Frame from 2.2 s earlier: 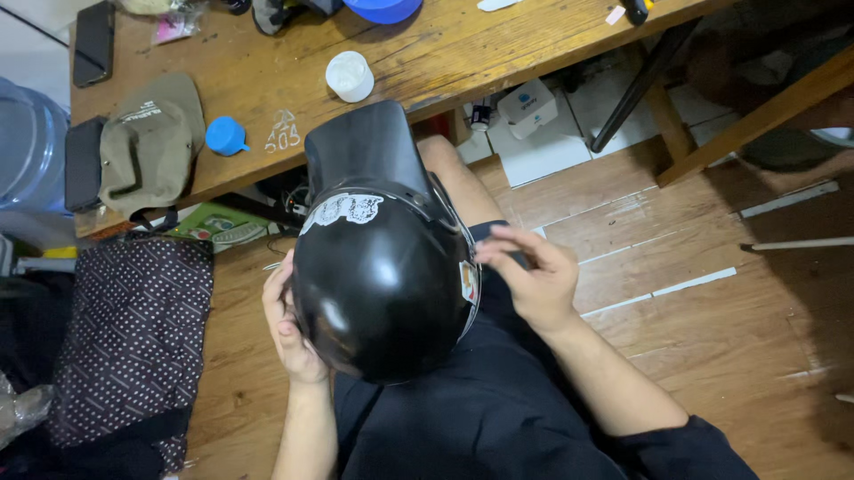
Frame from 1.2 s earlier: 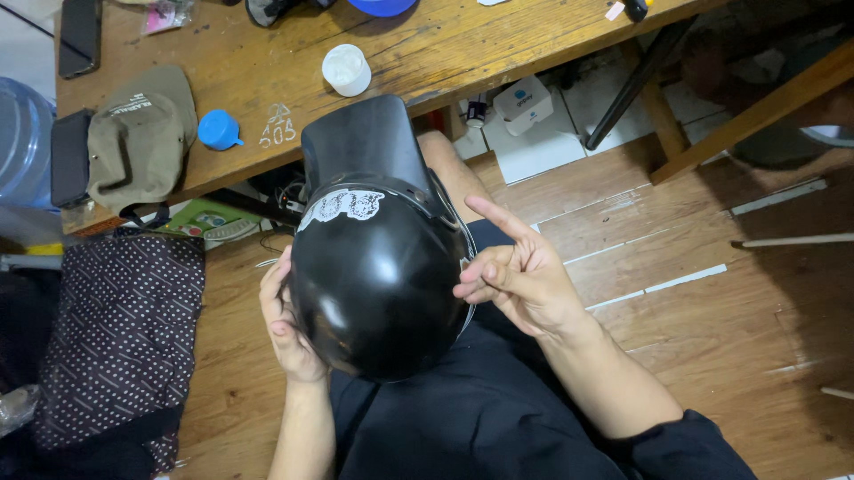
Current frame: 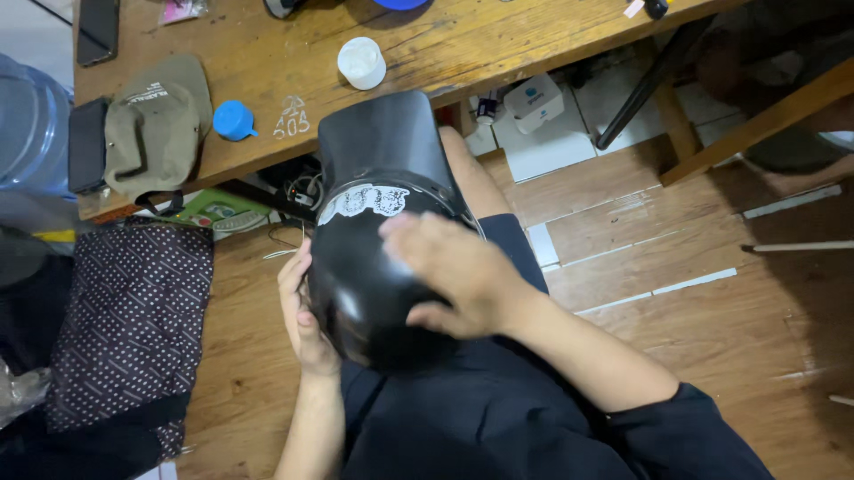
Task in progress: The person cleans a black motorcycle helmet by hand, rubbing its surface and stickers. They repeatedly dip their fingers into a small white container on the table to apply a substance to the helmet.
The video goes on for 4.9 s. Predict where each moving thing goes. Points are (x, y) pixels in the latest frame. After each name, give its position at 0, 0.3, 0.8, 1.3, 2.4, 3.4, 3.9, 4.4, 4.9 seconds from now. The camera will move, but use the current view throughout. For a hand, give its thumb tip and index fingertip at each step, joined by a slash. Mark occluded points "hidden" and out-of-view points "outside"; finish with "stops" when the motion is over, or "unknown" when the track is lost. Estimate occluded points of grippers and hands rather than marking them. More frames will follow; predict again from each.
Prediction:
left hand: (299, 327)/(312, 264) (299, 323)/(309, 263) (295, 322)/(310, 265) (293, 324)/(309, 264) (297, 318)/(306, 263) (293, 307)/(298, 257) (296, 307)/(298, 260) (304, 309)/(305, 261) (312, 312)/(310, 262)
right hand: (401, 329)/(384, 255) (453, 314)/(441, 240) (445, 243)/(463, 233) (437, 251)/(441, 247) (476, 347)/(448, 274) (482, 321)/(437, 255) (471, 285)/(438, 234) (504, 292)/(454, 231) (492, 286)/(447, 222)

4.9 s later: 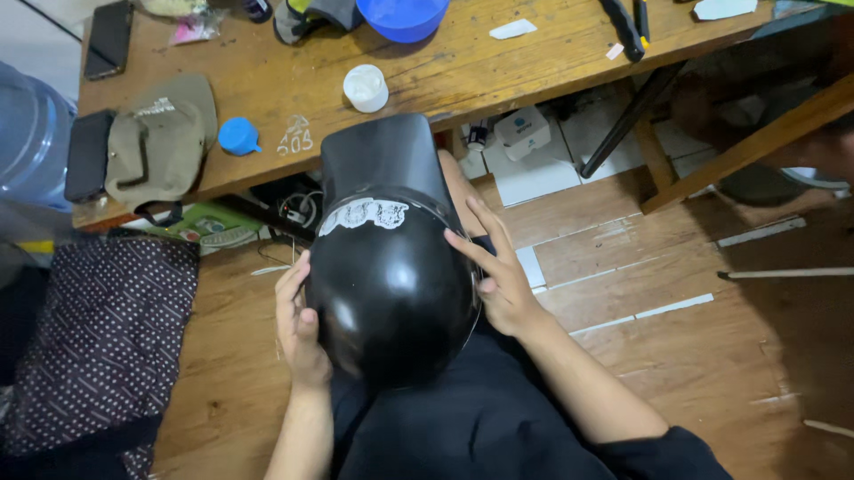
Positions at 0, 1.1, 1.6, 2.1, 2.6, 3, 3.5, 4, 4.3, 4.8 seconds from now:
black motorcycle helmet with visor and stickers: (391, 264) (389, 259) (392, 261) (397, 267) (399, 269) (387, 265) (387, 266) (385, 253) (415, 248) (385, 252)
left hand: (311, 320)/(310, 273) (307, 317)/(304, 272) (324, 316)/(318, 271) (352, 319)/(343, 273) (359, 314)/(359, 265) (353, 309)/(352, 265) (347, 319)/(320, 275) (317, 299)/(329, 245) (284, 321)/(306, 221) (257, 353)/(304, 249)
right hand: (489, 298)/(446, 236) (487, 328)/(460, 260) (473, 351)/(438, 271) (463, 388)/(412, 324) (461, 447)/(405, 387) (478, 375)/(455, 296) (519, 265)/(524, 255) (484, 293)/(473, 213) (560, 241)/(528, 172) (533, 294)/(521, 177)

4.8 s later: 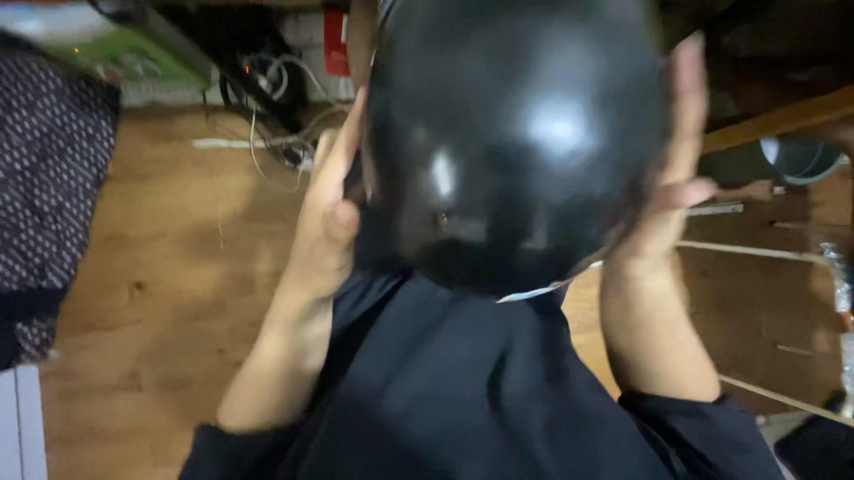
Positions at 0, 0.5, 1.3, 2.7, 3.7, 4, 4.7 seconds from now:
black motorcycle helmet with visor and stickers: (514, 120) (462, 145) (446, 176) (444, 178) (445, 177) (445, 181) (409, 158)
left hand: (343, 217)/(368, 98) (345, 190)/(345, 147) (359, 144)/(381, 126) (348, 148)/(371, 132) (351, 145)/(381, 136) (350, 148)/(378, 137) (332, 209)/(348, 198)
right hand: (701, 207)/(694, 64) (539, 263)/(550, 167) outside outside outside outside (577, 158)/(576, 142)

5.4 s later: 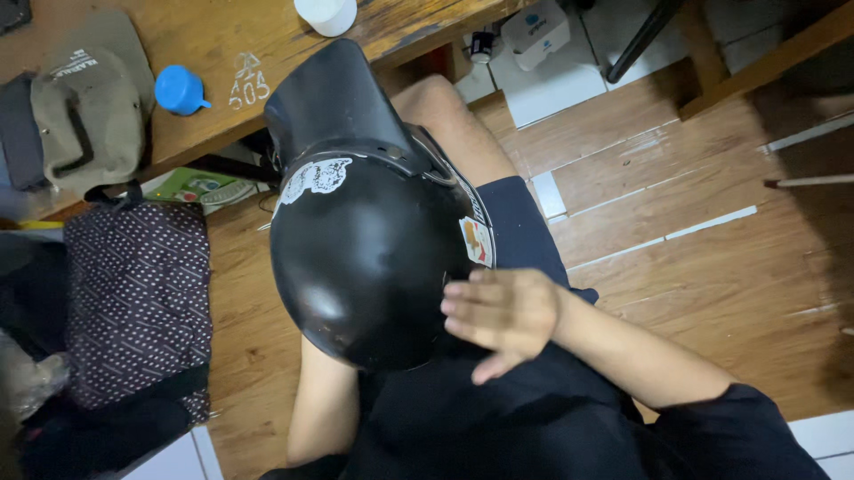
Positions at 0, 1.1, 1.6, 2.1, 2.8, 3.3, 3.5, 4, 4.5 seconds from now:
black motorcycle helmet with visor and stickers: (374, 227) (379, 228) (385, 234) (391, 231) (407, 236) (399, 235) stops
left hand: (305, 307)/(312, 293) (301, 256)/(296, 249) (299, 240)/(290, 237) (437, 338)/(420, 294) (431, 341)/(434, 308) (397, 347)/(404, 296) (399, 363)/(385, 300) (408, 368)/(387, 298) (398, 365)/(383, 295)
right hand: (481, 387)/(450, 330) (484, 400)/(458, 338) (489, 404)/(457, 326) (500, 355)/(476, 251) (486, 417)/(442, 355) (489, 390)/(439, 291) (498, 351)/(442, 252) (483, 344)/(444, 267) (494, 412)/(442, 327)

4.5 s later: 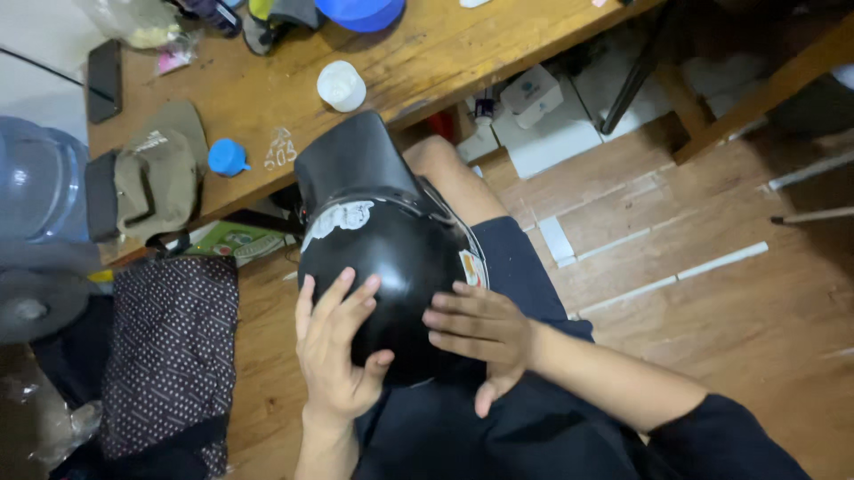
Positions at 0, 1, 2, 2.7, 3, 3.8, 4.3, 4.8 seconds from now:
black motorcycle helmet with visor and stickers: (387, 260) (386, 260) (383, 264) (380, 263) (380, 260) (373, 262) (368, 265) (347, 280)
left hand: (386, 366)/(375, 309) (387, 363)/(380, 318) (400, 366)/(392, 321) (417, 364)/(403, 322) (416, 365)/(405, 323) (373, 376)/(359, 303) (379, 378)/(368, 298) (282, 421)/(263, 350)
right hand: (482, 425)/(433, 344) (458, 334)/(402, 260) (491, 329)/(455, 251) (472, 364)/(430, 267) (488, 316)/(460, 247) (483, 388)/(448, 316) (488, 343)/(453, 311) (420, 406)/(392, 393)

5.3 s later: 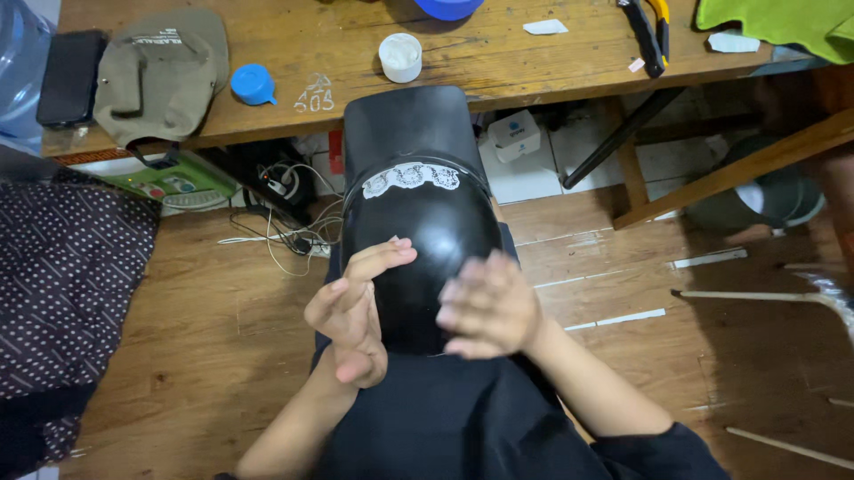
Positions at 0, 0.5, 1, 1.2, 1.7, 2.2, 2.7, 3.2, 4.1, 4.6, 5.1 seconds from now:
black motorcycle helmet with visor and stickers: (419, 229) (417, 228) (423, 220) (435, 217) (431, 221) (432, 223) (438, 218) stops
left hand: (337, 399)/(348, 291) (342, 391)/(349, 288) (330, 378)/(326, 287) (359, 357)/(340, 280) (390, 351)/(360, 271) (380, 326)/(357, 246) (417, 314)/(387, 239) (415, 309)/(384, 237) (403, 305)/(379, 235) stops
right hand: (449, 356)/(443, 327) (485, 340)/(460, 326) (469, 325)/(456, 273) (434, 417)/(409, 356) (474, 321)/(464, 264) (486, 394)/(446, 345) (472, 394)/(442, 352) (476, 354)/(462, 313) (494, 307)/(482, 287) (474, 358)/(471, 341) (477, 348)/(474, 337)

